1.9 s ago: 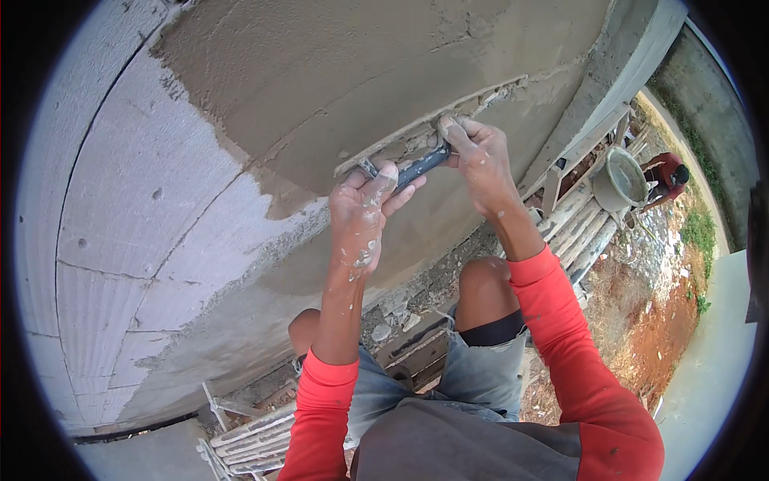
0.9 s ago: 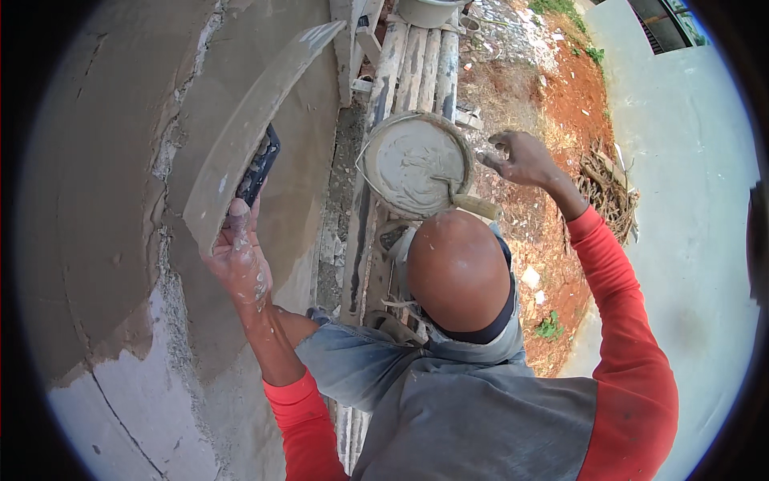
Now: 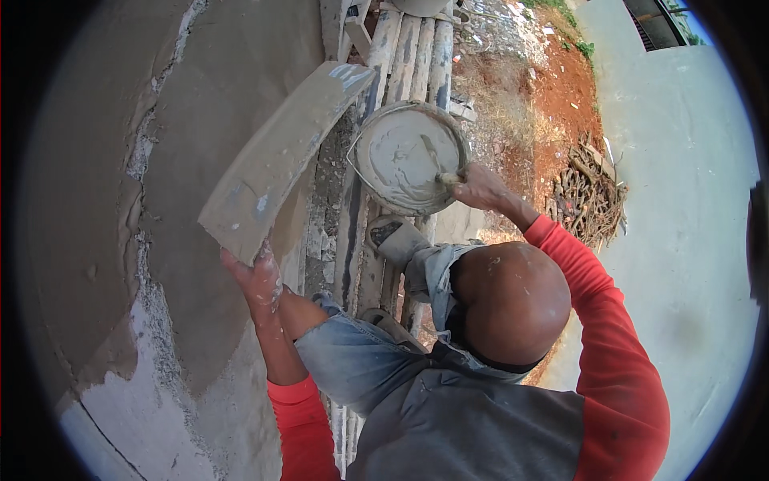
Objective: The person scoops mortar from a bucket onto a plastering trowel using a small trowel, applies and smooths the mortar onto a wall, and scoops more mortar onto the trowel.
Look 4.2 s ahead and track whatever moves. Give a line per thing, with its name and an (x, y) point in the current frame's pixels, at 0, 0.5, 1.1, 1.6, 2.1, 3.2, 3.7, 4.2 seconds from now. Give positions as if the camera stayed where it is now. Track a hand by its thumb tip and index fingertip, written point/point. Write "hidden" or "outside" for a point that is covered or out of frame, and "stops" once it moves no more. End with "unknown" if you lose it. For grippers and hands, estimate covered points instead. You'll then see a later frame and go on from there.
rectangular plastering trowel with dark handle: (282, 156) (298, 171) (348, 164) (321, 145) (280, 134) hidden hidden hidden
small pointed trowel with wooden handle: (441, 171) (458, 183) (439, 88) (480, 68) (459, 170) hidden hidden hidden
left hand: (261, 232)/(229, 211) (276, 245)/(256, 222) (345, 216)/(319, 185) (312, 239)/(258, 213) (279, 239)/(226, 224) unknown
right hand: (453, 178)/(471, 182) (491, 191)/(510, 205) (520, 100)/(506, 71) (545, 128)/(541, 122) (499, 183)/(496, 174) unknown

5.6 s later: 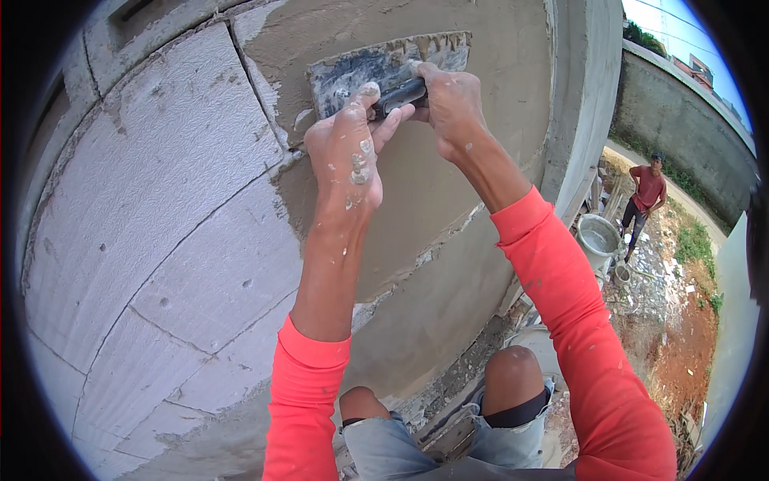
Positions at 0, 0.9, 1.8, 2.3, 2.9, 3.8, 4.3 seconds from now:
rectangular plastering trowel with dark handle: (387, 77) (285, 47) (322, 144) (397, 112) (430, 242) (416, 111) (422, 47)
left hand: (373, 88)/(378, 94) (218, 289)/(233, 287) (85, 286)/(88, 286) (94, 276)/(94, 284) (80, 275)/(73, 285) (91, 278)/(92, 286) (92, 290)/(92, 291)
right hand: (418, 62)/(407, 72) (323, 27)/(326, 10) (361, 120)/(369, 105) (418, 133)/(428, 122) (437, 244)/(447, 238) (434, 136)/(450, 142) (431, 64)/(442, 82)

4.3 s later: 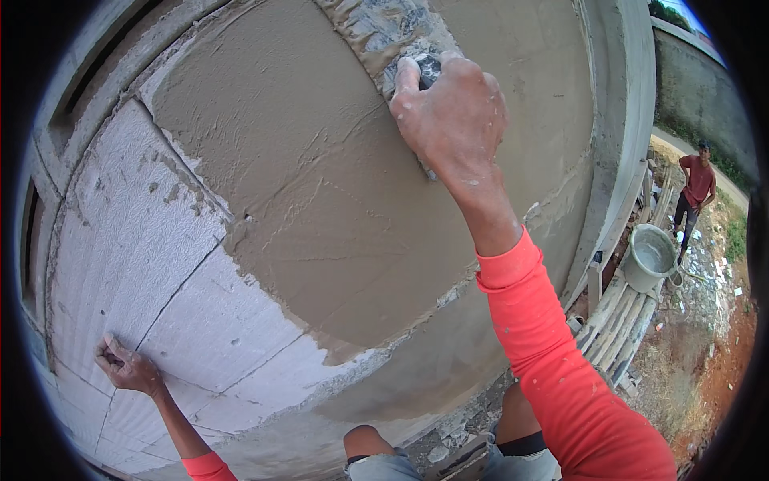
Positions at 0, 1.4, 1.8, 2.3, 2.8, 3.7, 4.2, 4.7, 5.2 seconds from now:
rectangular plastering trowel with dark handle: (396, 48) (566, 139) (412, 236) (565, 148) (584, 150) (478, 132) (491, 95) (507, 59) (291, 129)
left hand: (109, 335)/(109, 335) (97, 327)/(95, 336) (94, 327)/(92, 333) (90, 329)/(84, 336) (100, 330)/(93, 337) (100, 335)/(97, 341) (105, 334)/(102, 337) (116, 327)/(117, 330) (116, 327)/(120, 332)
right hand: (412, 69)/(435, 91) (568, 122)/(575, 136) (423, 250)/(442, 250) (566, 132)/(573, 135) (593, 131)/(592, 140) (503, 120)/(508, 139) (501, 70)/(508, 94) (522, 44)/(523, 65) (324, 85)/(364, 94)

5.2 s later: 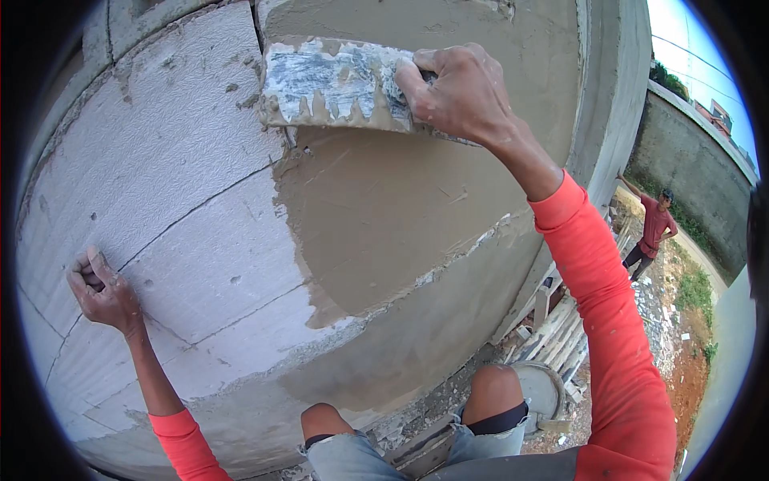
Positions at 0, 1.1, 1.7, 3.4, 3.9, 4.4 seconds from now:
rectangular plastering trowel with dark handle: (367, 89) (448, 72) (499, 86) (378, 243) (480, 202) (405, 282)
left hand: (92, 248)/(93, 255) (85, 257)/(85, 259) (90, 249)/(91, 256) (80, 263)/(76, 267) unknown
right hand: (412, 66)/(432, 84) (482, 58)/(494, 70) (511, 77)/(517, 94) (423, 230)/(427, 246) (486, 193)/(487, 207) (421, 287)/(426, 313)

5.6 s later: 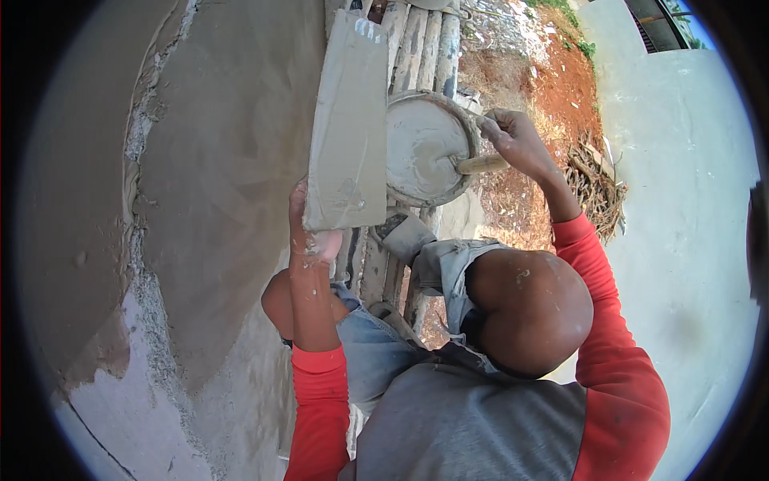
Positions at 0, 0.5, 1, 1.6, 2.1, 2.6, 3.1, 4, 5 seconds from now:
rectangular plastering trowel with dark handle: (350, 123) (337, 149) (322, 158) (320, 135) (316, 116) (302, 134) (300, 137) (324, 140) (301, 149)
small pointed trowel with wooden handle: (469, 165) (449, 171) (468, 147) (462, 166) hidden hidden hidden (486, 145) hidden
left hand: (312, 181)/(327, 165) (318, 203)/(324, 182) (313, 208)/(320, 182) (327, 178)/(327, 162) (327, 143)/(327, 126) (312, 154)/(315, 145) (312, 156)/(313, 149) (306, 173)/(314, 152) (271, 197)/(286, 180)
right hand: (478, 125)/(479, 134) (476, 178)/(465, 173) (513, 175)/(524, 168) (481, 184)/(474, 148) (367, 230)/(328, 156) (373, 229)/(323, 183) (375, 243)/(318, 220) (525, 181)/(519, 173) (500, 210)/(494, 206)

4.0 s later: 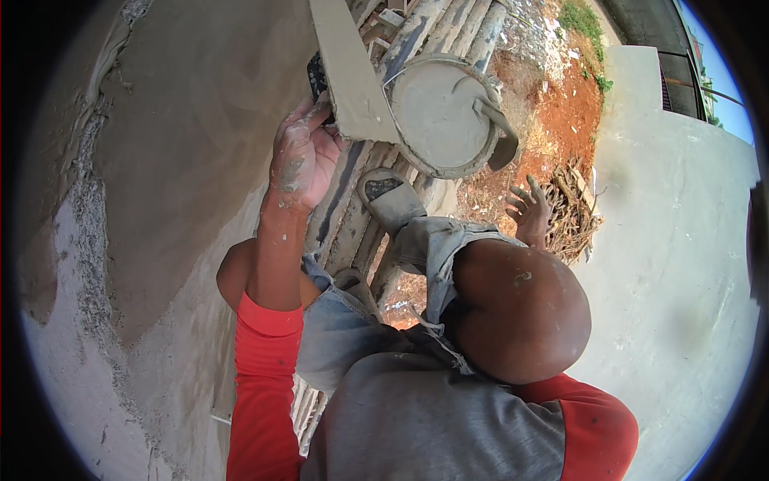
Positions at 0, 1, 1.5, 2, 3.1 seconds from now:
rectangular plastering trowel with dark handle: (346, 70) (309, 81) (321, 97) (332, 93) (341, 113)
left hand: (315, 100)/(330, 80) (262, 123)/(282, 111) (274, 146)/(291, 125) (279, 137)/(299, 120) (304, 116)/(329, 102)
right hand: (529, 178)/(523, 170) (496, 200)/(488, 196) (446, 188)/(428, 190) (425, 215)/(427, 194) (495, 251)/(500, 233)

